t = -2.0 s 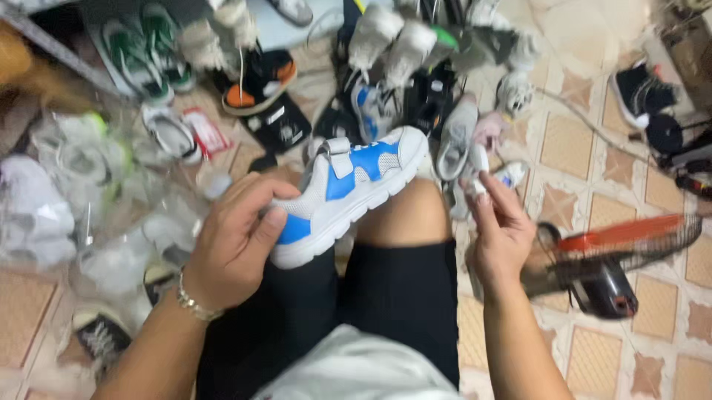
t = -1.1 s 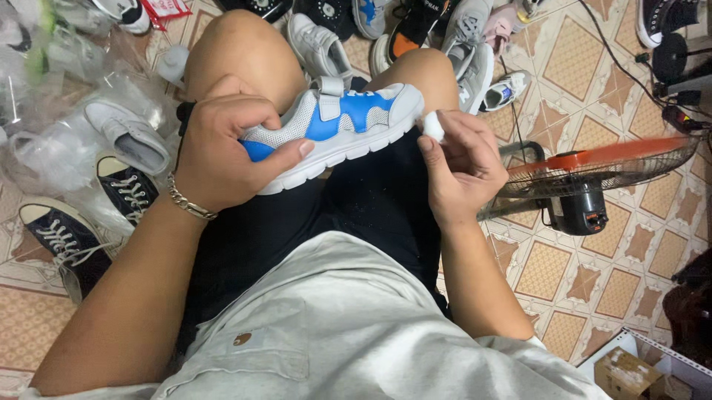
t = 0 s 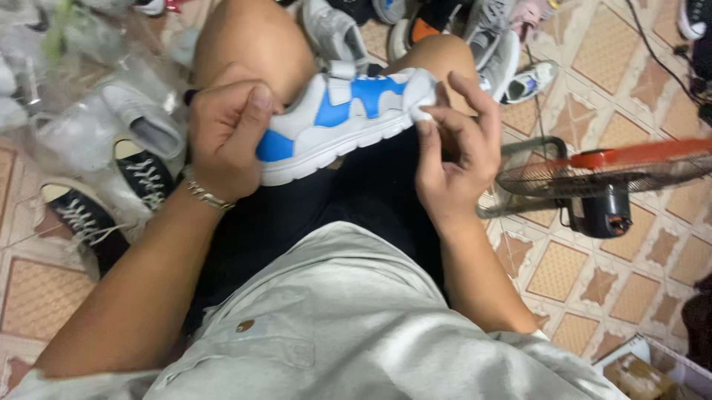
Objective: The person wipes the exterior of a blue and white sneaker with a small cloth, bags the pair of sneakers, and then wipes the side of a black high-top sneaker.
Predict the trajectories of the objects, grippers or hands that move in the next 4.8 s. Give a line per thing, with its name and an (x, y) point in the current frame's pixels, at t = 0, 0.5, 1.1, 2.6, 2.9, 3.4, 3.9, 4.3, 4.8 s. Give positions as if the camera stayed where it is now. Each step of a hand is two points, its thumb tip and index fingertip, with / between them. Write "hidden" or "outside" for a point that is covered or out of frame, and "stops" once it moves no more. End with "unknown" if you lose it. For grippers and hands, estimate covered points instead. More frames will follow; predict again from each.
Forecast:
blue and white sneaker: (339, 120) (380, 136) (428, 141) (454, 167) (458, 142) (448, 130) (417, 115) (425, 141) (450, 145)
small white cloth: (422, 113) (378, 193) (449, 181) (505, 166) (506, 154) (470, 152) (491, 133) (477, 143) (455, 199)
left hand: (261, 89)/(282, 118) (305, 92)/(326, 83) (379, 101)/(401, 94) (495, 152)/(499, 113) (501, 118)/(503, 80) (487, 78)/(483, 64) (384, 183)/(400, 73) (400, 187)/(374, 162) (417, 204)/(437, 138)
right hand: (429, 118)/(426, 108) (386, 202)/(379, 190) (453, 189)/(445, 174) (509, 166)/(502, 161) (512, 156)/(501, 151) (474, 155)/(471, 148) (493, 132)/(490, 131) (477, 144)/(478, 140) (466, 200)/(457, 189)

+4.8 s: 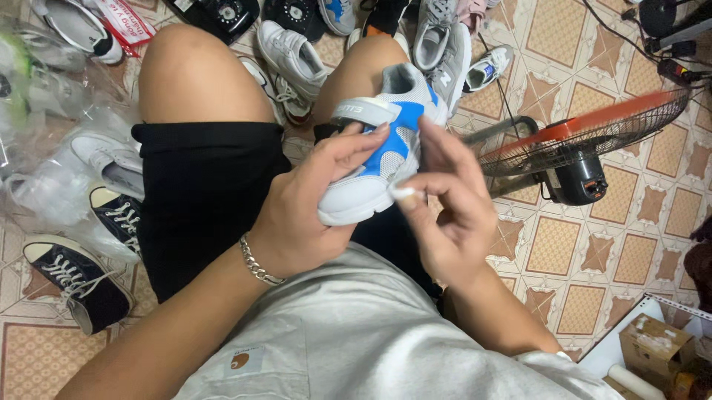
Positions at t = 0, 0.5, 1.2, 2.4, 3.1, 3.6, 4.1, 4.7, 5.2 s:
blue and white sneaker: (387, 142) (390, 151) (388, 153) (385, 155) (421, 115) (427, 109) (418, 117) (424, 112) (433, 103)
small white cloth: (402, 192) (406, 194) (425, 181) (424, 183) (448, 200) (495, 179) (490, 196) (506, 163) (498, 157)
left hand: (370, 203)/(373, 138) (341, 223)/(388, 150) (344, 223)/(386, 149) (381, 172)/(362, 176) (452, 173)/(445, 131) (455, 171)/(460, 127) (452, 185)/(488, 121) (468, 176)/(467, 104) (461, 163)/(436, 91)
right hand: (411, 191)/(403, 182) (411, 192)/(405, 188) (431, 173)/(424, 180) (426, 189)/(423, 180) (456, 204)/(449, 191) (499, 181)/(492, 174) (500, 200)/(490, 184) (513, 163)/(512, 163) (509, 160)/(497, 151)

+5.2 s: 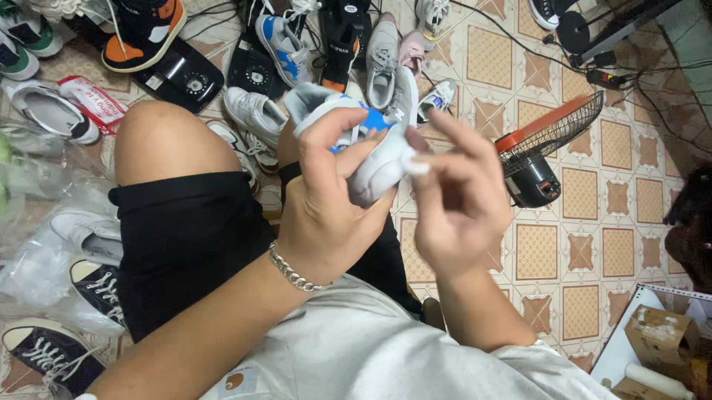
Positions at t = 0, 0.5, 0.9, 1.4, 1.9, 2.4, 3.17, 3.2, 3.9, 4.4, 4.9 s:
blue and white sneaker: (358, 131) (364, 117) (380, 107) (294, 185) (263, 190) (261, 192) (176, 69) (172, 52) outside (256, 101) (256, 101)
blue and white sneaker: (285, 53) (285, 53) (285, 53) (285, 53) (285, 53) (285, 53) (285, 53) (285, 53) (285, 53) outside outside
small white cloth: (415, 166) (401, 171) (445, 131) (370, 180) (327, 188) (342, 155) (368, 43) (364, 34) (279, 45) (360, 25) (399, 30)
left hand: (395, 177)/(356, 121) (401, 166)/(365, 100) (414, 153)/(416, 96) (354, 186)/(354, 161) (323, 190)/(321, 175) (324, 195)/(322, 171) (240, 156)/(164, 167) (233, 137)/(154, 159) (294, 89)/(269, 87) (313, 76)/(277, 59) outside
right hand: (421, 166)/(415, 161) (419, 168)/(406, 161) (450, 131)/(446, 128) (375, 177)/(371, 175) (332, 183)/(331, 181) (346, 160)/(346, 155) (372, 49)/(372, 49) (369, 40)/(371, 41) (277, 46)/(279, 41) (361, 33)/(356, 27) (406, 33)/(398, 36)

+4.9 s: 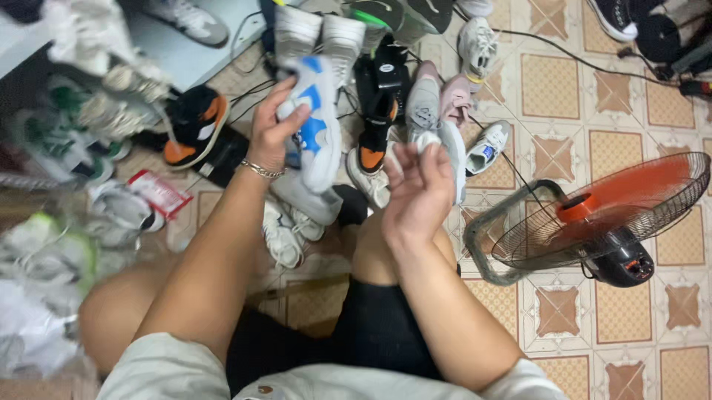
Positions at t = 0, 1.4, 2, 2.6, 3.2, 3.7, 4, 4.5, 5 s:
blue and white sneaker: (315, 124) (278, 366) (276, 365) (282, 360) (282, 363) (277, 374) (270, 379) (286, 356) (359, 309)
small white cloth: (427, 141) (325, 339) (314, 334) (284, 397) outside (302, 383) (312, 355) (318, 354) outside
left hand: (307, 107)/(306, 98) (316, 309)/(319, 296) (316, 308)/(322, 277) (316, 312)/(322, 303) (317, 308)/(302, 320) (323, 305)/(300, 313) (321, 310)/(315, 294) outside/(245, 399) outside
right hand: (435, 146)/(426, 145) (327, 338)/(326, 332) (313, 339)/(315, 330) (287, 392)/(285, 393) outside/(290, 397) (305, 381)/(306, 380) (316, 354)/(316, 346) (322, 352)/(322, 347) outside

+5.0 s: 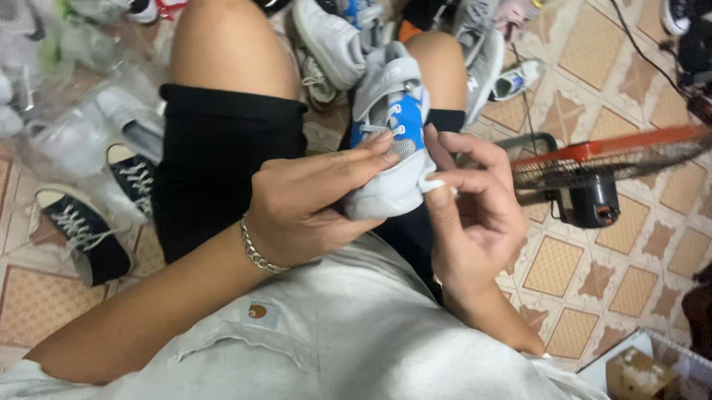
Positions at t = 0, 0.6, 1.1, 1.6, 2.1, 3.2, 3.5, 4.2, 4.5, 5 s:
blue and white sneaker: (392, 133) (392, 100) (310, 99) (297, 112) (290, 94) (273, 61) (269, 63) (279, 68) (297, 73) (314, 76)
small white cloth: (431, 184) (461, 190) (402, 183) (387, 192) (411, 147) (351, 120) (379, 87) (348, 139) (430, 105) (438, 121)
left hand: (402, 199)/(394, 159) (412, 178)/(433, 155) (366, 165)/(383, 144) (362, 189)/(380, 141) (364, 155)/(372, 125) (333, 119)/(346, 79) (351, 106)/(341, 77) (356, 126)/(358, 88) (389, 127)/(397, 70) (380, 113)/(405, 108)
right hand: (439, 186)/(432, 182) (469, 191)/(463, 184) (405, 182)/(398, 178) (395, 193)/(388, 184) (415, 146)/(404, 151) (381, 111)/(372, 119) (397, 92)/(383, 93) (373, 140)/(355, 138) (437, 103)/(428, 107) (440, 120)/(432, 120)

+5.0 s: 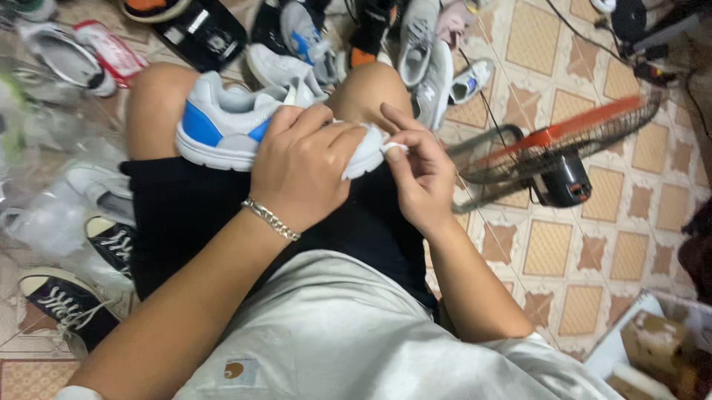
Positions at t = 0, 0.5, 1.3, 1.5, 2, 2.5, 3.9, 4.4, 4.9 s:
blue and white sneaker: (267, 128) (269, 126) (273, 121) (273, 121) (271, 121) (269, 118) (325, 163) (339, 172) (342, 173)
small white cloth: (392, 147) (378, 159) (382, 150) (390, 139) (373, 149) (356, 160) (390, 154) (362, 196) (379, 175)
left hand: (338, 149)/(359, 141) (343, 149)/(359, 135) (336, 148)/(348, 156) (336, 145)/(342, 158) (334, 144)/(339, 157) (342, 150)/(343, 150) (314, 199)/(291, 176) (336, 216)/(305, 195) (336, 218)/(309, 193)
right hand: (393, 146)/(387, 147) (368, 158)/(369, 158) (380, 148)/(380, 150) (390, 139)/(388, 141) (375, 148)/(376, 153) (352, 156)/(355, 159) (396, 153)/(392, 154) (362, 193)/(362, 188) (384, 172)/(381, 171)

